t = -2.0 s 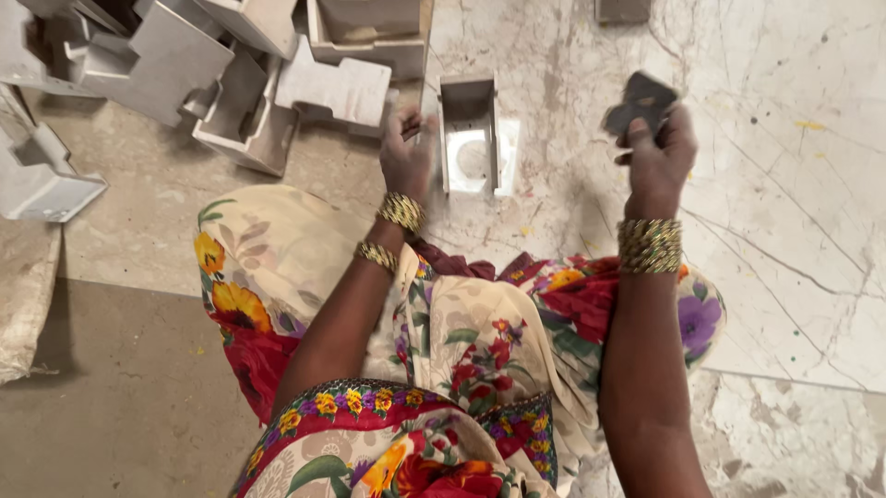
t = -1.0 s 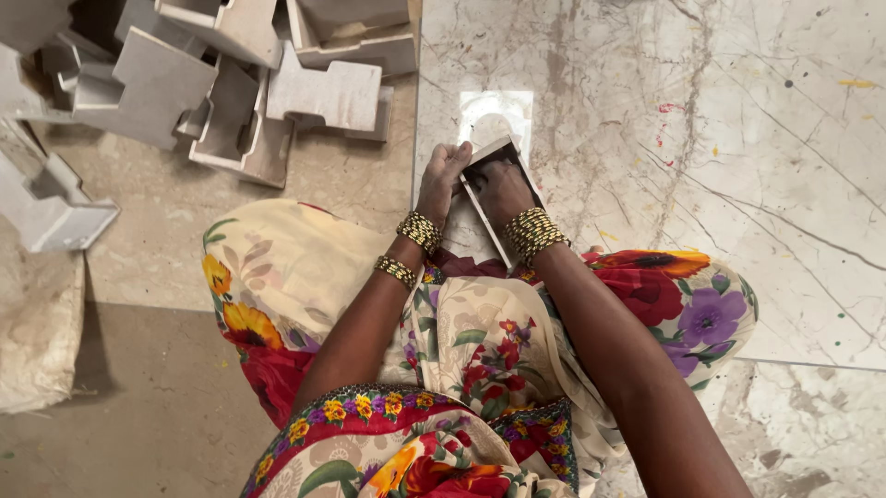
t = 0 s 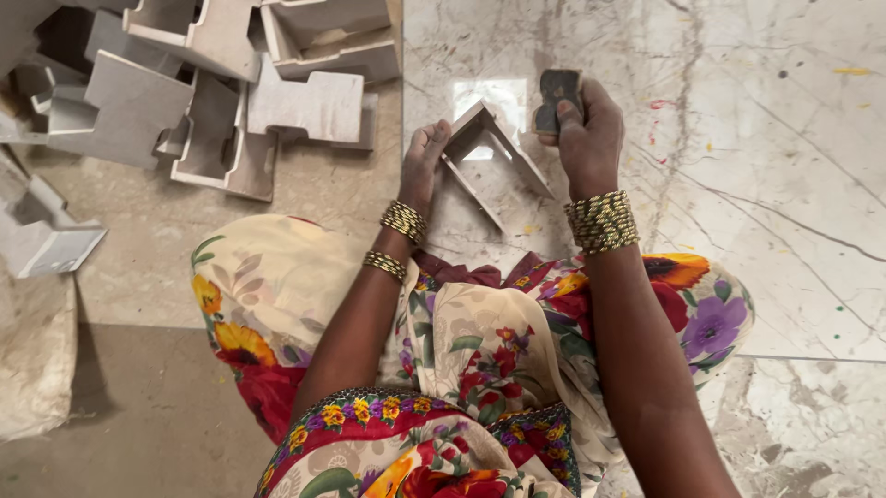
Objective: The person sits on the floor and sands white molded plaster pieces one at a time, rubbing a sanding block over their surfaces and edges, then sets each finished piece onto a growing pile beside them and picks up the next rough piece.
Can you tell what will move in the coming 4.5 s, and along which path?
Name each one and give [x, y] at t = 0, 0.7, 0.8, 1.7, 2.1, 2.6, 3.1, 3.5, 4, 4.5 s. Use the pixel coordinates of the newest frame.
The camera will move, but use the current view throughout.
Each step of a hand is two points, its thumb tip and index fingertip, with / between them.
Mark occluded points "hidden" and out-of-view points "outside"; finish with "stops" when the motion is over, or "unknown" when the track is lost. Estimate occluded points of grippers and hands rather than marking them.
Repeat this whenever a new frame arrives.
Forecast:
white U-shaped molded piece: [491, 159] [497, 104] [496, 125] [494, 121] [507, 132] [501, 140] [503, 140] [530, 154] [539, 126] [520, 121]
dark sanding pad: [556, 101] [568, 91] [553, 92] [557, 102] [583, 88] [549, 99] [507, 118] [459, 141] hidden hidden
left hand: [443, 112]/[453, 119] [455, 120]/[461, 73] [476, 136]/[457, 102] [504, 177]/[426, 89] [509, 191]/[446, 97] [509, 192]/[450, 99] [502, 203]/[451, 98] [460, 145]/[450, 138] [463, 145]/[474, 115] [488, 123]/[482, 88]
right hand: [560, 96]/[552, 81] [574, 91]/[571, 82] [559, 93]/[557, 86] [551, 108]/[571, 90] [585, 79]/[604, 79] [552, 98]/[560, 90] [516, 113]/[526, 110] [486, 166]/[481, 162] [545, 138]/[544, 139] [516, 139]/[524, 126]

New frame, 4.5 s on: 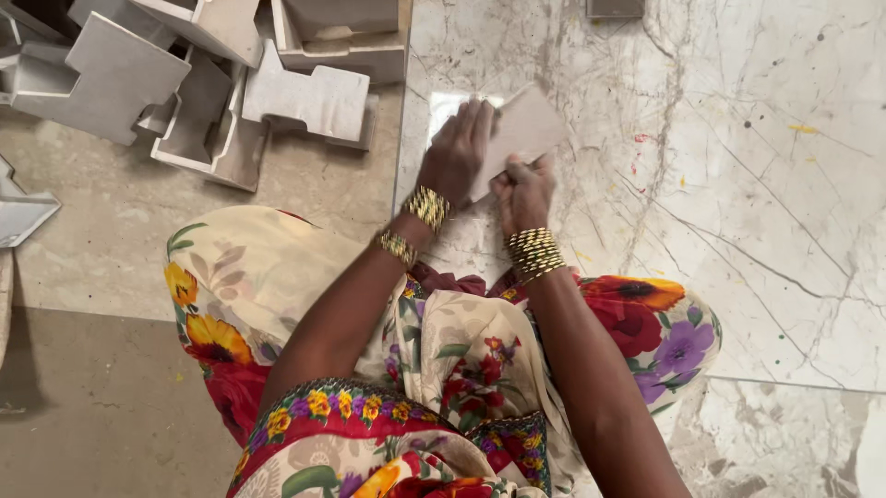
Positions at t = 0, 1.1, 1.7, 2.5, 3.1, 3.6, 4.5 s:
white U-shaped molded piece: [515, 138] [512, 139] [508, 144] [529, 148] [507, 156] [453, 149] [425, 149]
left hand: [485, 136]/[483, 103] [504, 134]/[514, 98] [473, 177]/[489, 142] [456, 196]/[463, 175] [446, 190]/[460, 160] [445, 155]/[458, 146] [505, 166]/[511, 159]
right hand: [510, 155]/[518, 143] [523, 136]/[517, 143] [529, 140]/[518, 144] [576, 122]/[550, 122] [542, 108]/[565, 115] [475, 168]/[480, 108] [501, 143]/[497, 123]

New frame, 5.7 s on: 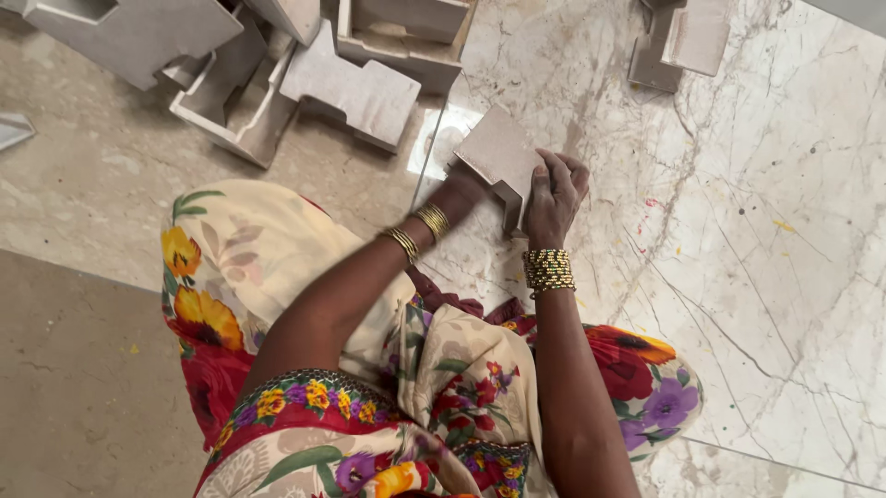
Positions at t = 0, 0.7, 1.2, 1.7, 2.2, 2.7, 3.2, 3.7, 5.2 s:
white U-shaped molded piece: [504, 163] [503, 217] [503, 217] [503, 217] [499, 238] [505, 218] [488, 234] [514, 188] [528, 155]
dark sanding pad: hidden hidden hidden [450, 217] [533, 181] [569, 190] [585, 175] hidden hidden
left hand: [485, 179]/[501, 171] [488, 194]/[487, 152] [517, 213]/[527, 174] [457, 200]/[452, 188] [453, 167]/[449, 174] [486, 180]/[484, 164] [486, 159]/[430, 83] [525, 197]/[482, 112] [541, 179]/[492, 113]
right hand: [540, 170]/[541, 153] [587, 175]/[600, 160] [586, 192]/[605, 172] [542, 191]/[560, 166] [541, 193]/[541, 173] [559, 191]/[564, 182] [584, 183]/[568, 182] [511, 202]/[519, 181] [471, 223]/[463, 210]

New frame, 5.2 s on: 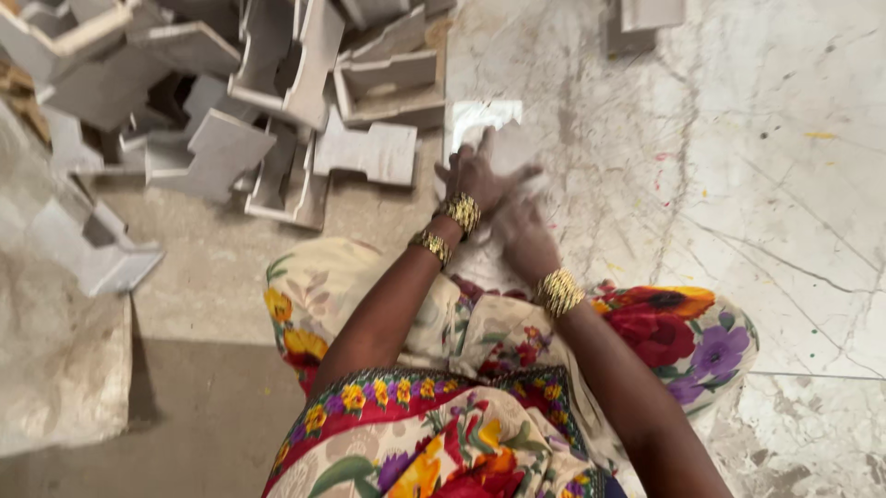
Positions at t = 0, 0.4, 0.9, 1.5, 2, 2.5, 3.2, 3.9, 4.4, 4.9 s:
white U-shaped molded piece: [504, 169] [504, 160] [527, 166] [486, 198] [453, 211] [496, 219] [476, 231] [452, 198] [459, 205] [471, 199]
dark sanding pad: hidden hidden hidden hidden [570, 199] [499, 202] [531, 170] [579, 180] [550, 204] [523, 226]
left hand: [542, 171]/[486, 125] [542, 169]/[490, 109] [533, 171]/[505, 115] [475, 172]/[443, 114] [475, 188]/[456, 168] [466, 165]/[497, 188] [449, 170]/[493, 164] [522, 222]/[516, 209] [511, 232]/[512, 225] [493, 214]/[501, 217]
right hand: [493, 226]/[484, 217] [532, 196]/[525, 175] [494, 196]/[493, 192] [522, 231]/[513, 224] [565, 210]/[576, 185] [521, 216]/[496, 191] [529, 192]/[521, 175] [583, 202]/[579, 189] [524, 236]/[487, 222] [551, 230]/[521, 224]

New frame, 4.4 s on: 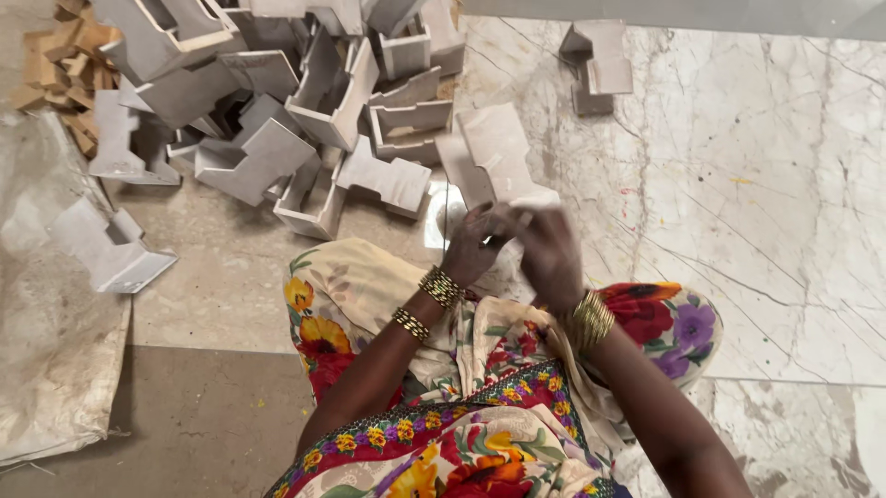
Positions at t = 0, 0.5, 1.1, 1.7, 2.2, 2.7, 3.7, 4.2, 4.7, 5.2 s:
white U-shaped molded piece: [494, 163] [497, 177] [503, 218] [502, 221] [496, 219] [498, 217] [501, 220] [518, 222] [500, 208] [501, 210]
dark sanding pad: [548, 200] [527, 219] [577, 209] [517, 207] [481, 212] [475, 216] [469, 212] [478, 219] [501, 227] [466, 230]
left hand: [512, 235]/[513, 229] [494, 226]/[501, 230] [478, 247]/[482, 200] [484, 253]/[484, 188] [482, 255]/[473, 192] [483, 252]/[469, 189] [486, 255]/[468, 192] [499, 257]/[488, 194] [475, 236]/[468, 199] [480, 251]/[465, 207]
right hand: [530, 221]/[501, 205] [549, 223]/[526, 214] [580, 214]/[584, 203] [520, 209]/[518, 210] [490, 214]/[491, 218] [485, 225]/[484, 227] [482, 220]/[477, 225] [481, 227]/[478, 230] [513, 229]/[511, 219] [467, 249]/[460, 240]

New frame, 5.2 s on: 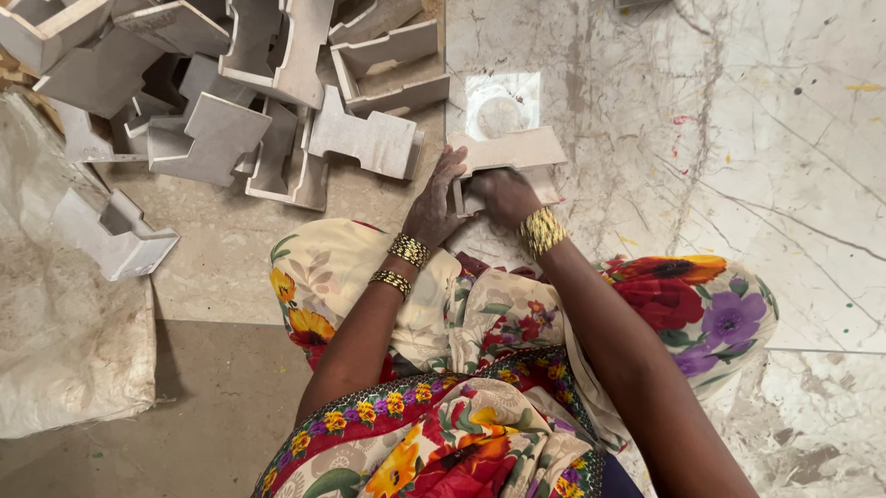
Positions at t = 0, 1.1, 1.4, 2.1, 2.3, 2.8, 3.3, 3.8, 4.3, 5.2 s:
white U-shaped molded piece: [507, 166] [516, 171] [482, 148] [509, 157] [507, 156] [520, 167] [493, 151] [501, 158] [509, 159] [545, 172]
dark sanding pad: [473, 183] [574, 181] [604, 181] [609, 148] [523, 180] [513, 182] [555, 168] [543, 118] [541, 154] [537, 216]
left hand: [484, 215]/[461, 168] [477, 186]/[479, 166] [485, 167]/[426, 137] [510, 185]/[487, 175] [479, 150]/[466, 138] [494, 173]/[495, 174] [495, 208]/[496, 189] [513, 220]/[499, 184] [507, 218]/[500, 191] [515, 203]/[523, 201]
right hand: [475, 205]/[467, 195] [533, 198]/[537, 192] [602, 178]/[608, 190] [617, 146]/[617, 134] [524, 186]/[516, 188] [518, 195]/[514, 183] [560, 175]/[564, 170] [548, 133]/[539, 121] [543, 193]/[526, 186] [565, 223]/[546, 209]

